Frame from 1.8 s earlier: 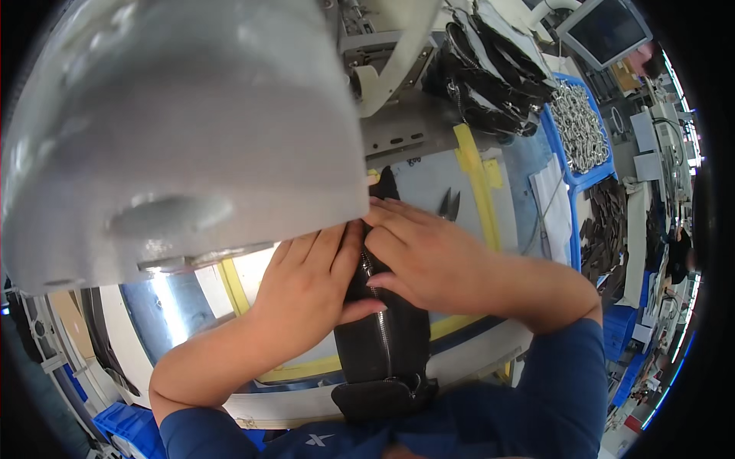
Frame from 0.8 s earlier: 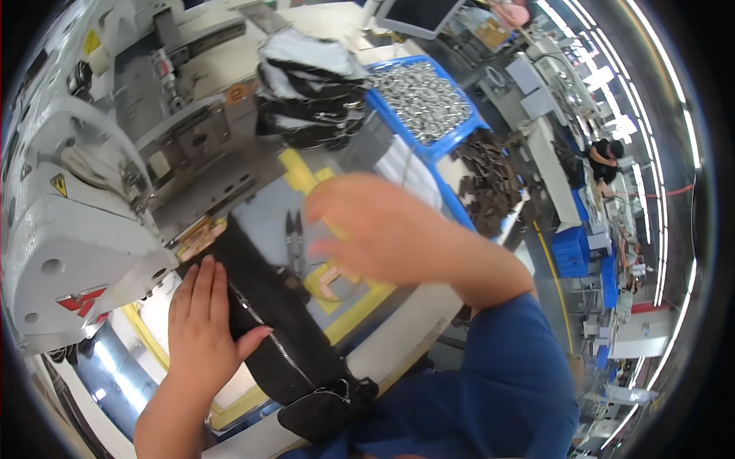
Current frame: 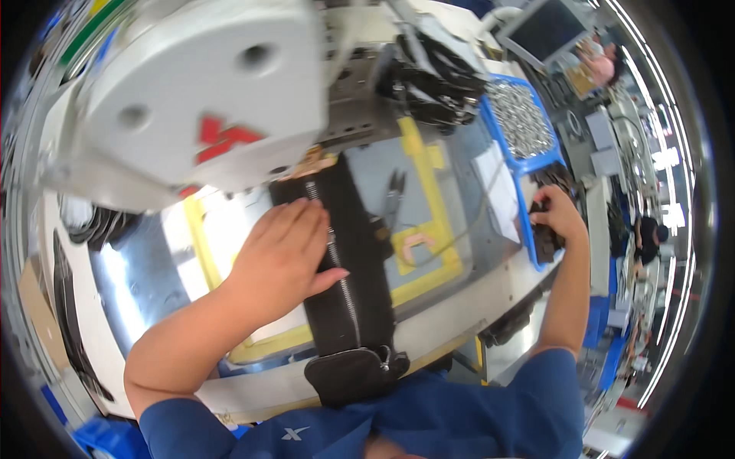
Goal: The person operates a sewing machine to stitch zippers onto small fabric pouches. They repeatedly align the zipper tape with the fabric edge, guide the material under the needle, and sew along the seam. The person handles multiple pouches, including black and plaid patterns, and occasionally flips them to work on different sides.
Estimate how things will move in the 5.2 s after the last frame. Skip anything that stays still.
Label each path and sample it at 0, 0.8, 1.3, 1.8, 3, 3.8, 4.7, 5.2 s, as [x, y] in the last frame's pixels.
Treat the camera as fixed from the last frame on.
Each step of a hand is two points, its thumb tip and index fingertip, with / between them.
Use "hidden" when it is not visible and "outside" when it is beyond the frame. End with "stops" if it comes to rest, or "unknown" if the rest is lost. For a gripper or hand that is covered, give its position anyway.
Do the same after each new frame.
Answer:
black zippered panel with plaid lining: [345, 281] [345, 278] [346, 275] [346, 274] [341, 279] [320, 288] stops
left hand: [333, 273]/[322, 218] [341, 279]/[331, 229] [343, 281]/[330, 231] [344, 281]/[330, 232] [323, 269]/[305, 205] [304, 268]/[285, 198] stops
right hand: [534, 222]/[540, 202] [393, 175]/[389, 166] [341, 196]/[329, 182] [333, 207]/[320, 193] [335, 207]/[330, 201] [313, 210]/[310, 200] [311, 211]/[308, 202] [317, 212]/[307, 198]

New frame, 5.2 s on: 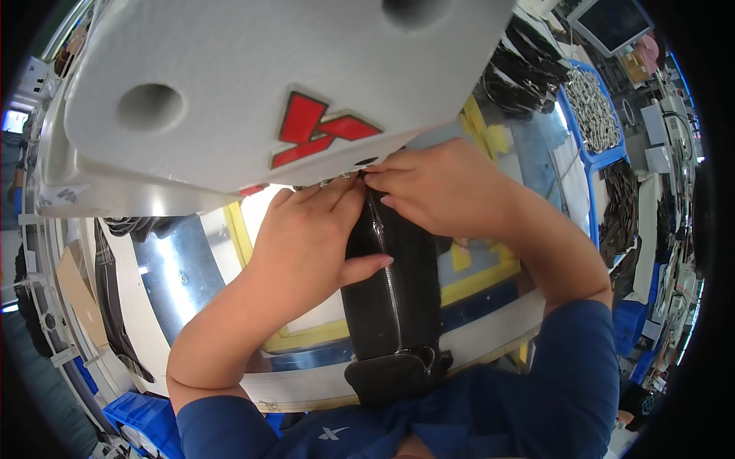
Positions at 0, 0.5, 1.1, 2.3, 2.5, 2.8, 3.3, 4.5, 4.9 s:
black zippered panel with plaid lining: [390, 281] [387, 283] [406, 275] [420, 273] [419, 274] [420, 274] [419, 274] [416, 274] [389, 280]
metal D-ring: hidden hidden hidden [408, 179] [400, 189] [391, 183] hidden hidden hidden
left hand: [376, 263]/[359, 187] [367, 265]/[350, 189] [381, 261]/[368, 190] [403, 260]/[399, 201] [404, 263]/[400, 200] [402, 265]/[389, 196] [404, 264]/[391, 187] [398, 251]/[385, 186] [379, 240]/[355, 190]
right hand: [393, 200]/[381, 184] [389, 206]/[372, 188] [471, 154]/[462, 135] [423, 174]/[411, 169] [419, 185]/[405, 178] [413, 186]/[401, 177] [406, 168]/[403, 160] [415, 189]/[399, 166] [385, 192]/[382, 178]

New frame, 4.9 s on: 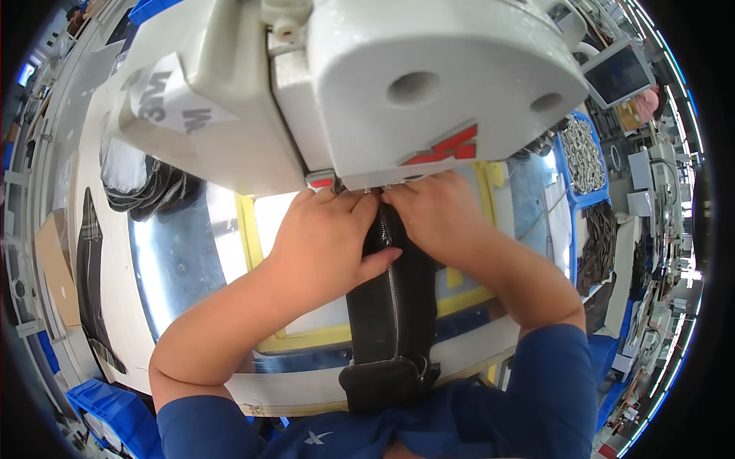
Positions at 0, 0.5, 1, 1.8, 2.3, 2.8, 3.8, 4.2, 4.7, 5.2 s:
black zippered panel with plaid lining: [393, 289] [390, 287] [391, 286] [395, 298] [397, 297] [398, 293] [399, 282] [400, 301] [393, 238] [393, 238]
small white-backed zipper pouch: hidden hidden hidden hidden hidden hidden [534, 91] [552, 86] [392, 278] [385, 294]
dark thread snips: [437, 196] [437, 196] [437, 196] [437, 196] [437, 196] [437, 196] [535, 141] [539, 165] [542, 197] [542, 197]
left hand: [388, 251]/[371, 203] [385, 259]/[370, 200] [384, 263]/[371, 196] [396, 294]/[367, 197] [394, 292]/[368, 190] [391, 286]/[369, 192] [391, 283]/[359, 182] [399, 277]/[368, 209] [345, 249]/[340, 231] [346, 252]/[356, 241]
right hand: [397, 208]/[395, 195] [398, 216]/[395, 202] [386, 227]/[388, 190] [381, 251]/[387, 190] [380, 249]/[384, 189] [381, 252]/[384, 190] [541, 148]/[545, 138] [563, 137]/[567, 131] [421, 245]/[432, 231] [407, 250]/[403, 240]

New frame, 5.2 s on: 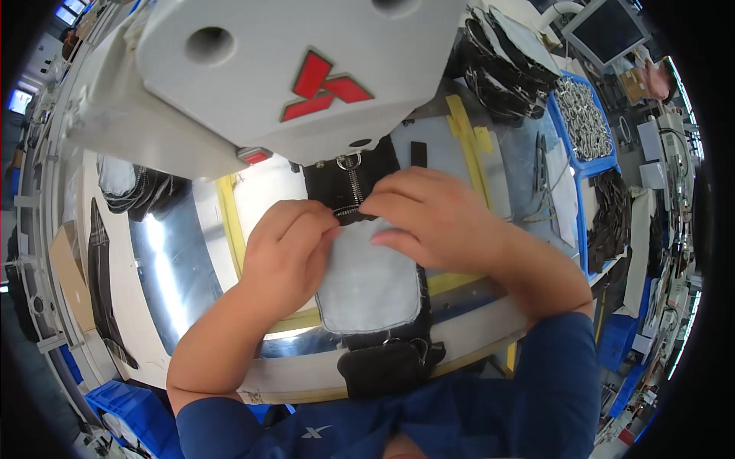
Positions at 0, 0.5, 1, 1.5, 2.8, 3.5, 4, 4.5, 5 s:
small white-backed zipper pouch: [367, 273] [370, 281] [362, 273] [366, 289] [366, 270] [355, 223] [334, 222] [333, 216] [356, 209]
left hand: [327, 232]/[332, 219] [326, 271]/[332, 271] [358, 307]/[349, 272] [343, 285]/[348, 271] [331, 215]/[323, 212] [307, 172]/[307, 155] [304, 165]/[294, 146] [305, 162]/[297, 143] [311, 165]/[308, 148]
right hand: [386, 225]/[380, 215] [399, 267]/[388, 253] [393, 272]/[392, 282] [391, 276]/[389, 263] [370, 215]/[373, 209] [356, 142]/[373, 141] [361, 150]/[364, 148] [355, 147]/[365, 143] [368, 142]/[385, 140]

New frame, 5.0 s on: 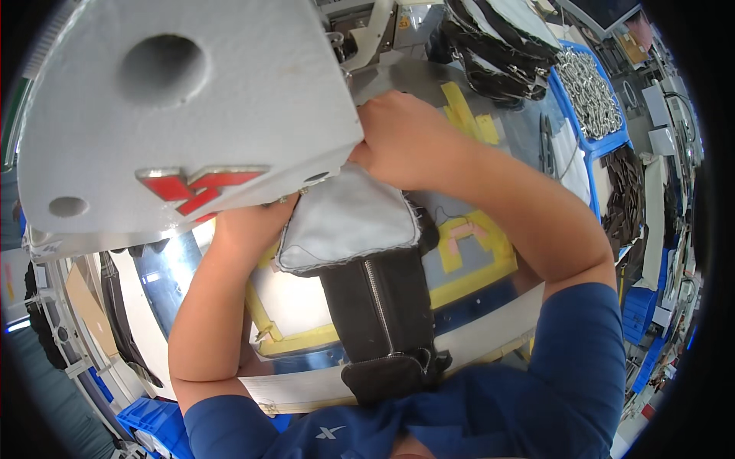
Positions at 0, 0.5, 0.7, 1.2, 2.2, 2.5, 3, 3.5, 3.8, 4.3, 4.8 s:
black zippered panel with plaid lining: [376, 287] [376, 287] [376, 287] [376, 287] [364, 288] [358, 291] [356, 291] [357, 296] [360, 290] [376, 290] [378, 305]
small white-backed zipper pouch: [348, 220] [358, 216] [354, 215] [362, 216] [386, 210] [373, 216] [371, 214] [365, 213] [356, 213] [360, 202] [352, 198]
left hand: [295, 181]/[289, 163] [295, 184]/[292, 163] [295, 184]/[292, 162] [292, 191]/[286, 166] [332, 266]/[349, 212] [316, 271]/[326, 222] [318, 273]/[326, 224] [326, 280]/[328, 226] [327, 289]/[327, 228] [342, 295]/[357, 236] [371, 344]/[358, 309]
right hand: [349, 149]/[369, 143] [350, 145]/[371, 139] [348, 143]/[372, 139] [348, 143]/[369, 140] [365, 142]/[342, 128] [351, 159]/[344, 143] [354, 161]/[345, 140] [342, 161]/[322, 141] [344, 154]/[346, 150] [367, 151]/[377, 150] [367, 161]/[377, 138]

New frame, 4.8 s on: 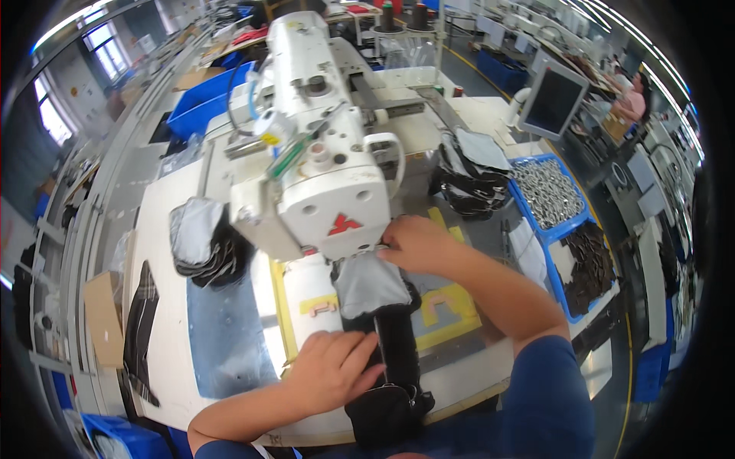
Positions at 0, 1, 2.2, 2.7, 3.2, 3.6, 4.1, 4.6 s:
black zippered panel with plaid lining: [385, 339] [439, 379] [325, 349] [377, 342] [371, 342] [373, 341] [370, 343] [378, 348]
small white-backed zipper pouch: [370, 283] [605, 265] [465, 321] hidden hidden hidden hidden hidden
left hand: [377, 373]/[372, 336] [291, 425]/[283, 420] [216, 351]/[206, 335] [222, 349]/[208, 330] [217, 345]/[211, 361] [215, 347]/[217, 359] [210, 356]/[199, 339] [227, 372]/[205, 335]
right hand: [383, 255]/[390, 242] [647, 275]/[648, 256] [374, 372]/[375, 363] [492, 322]/[498, 314] [489, 297]/[509, 303] [494, 299]/[515, 308] [495, 298]/[493, 289] [513, 315]/[510, 304]

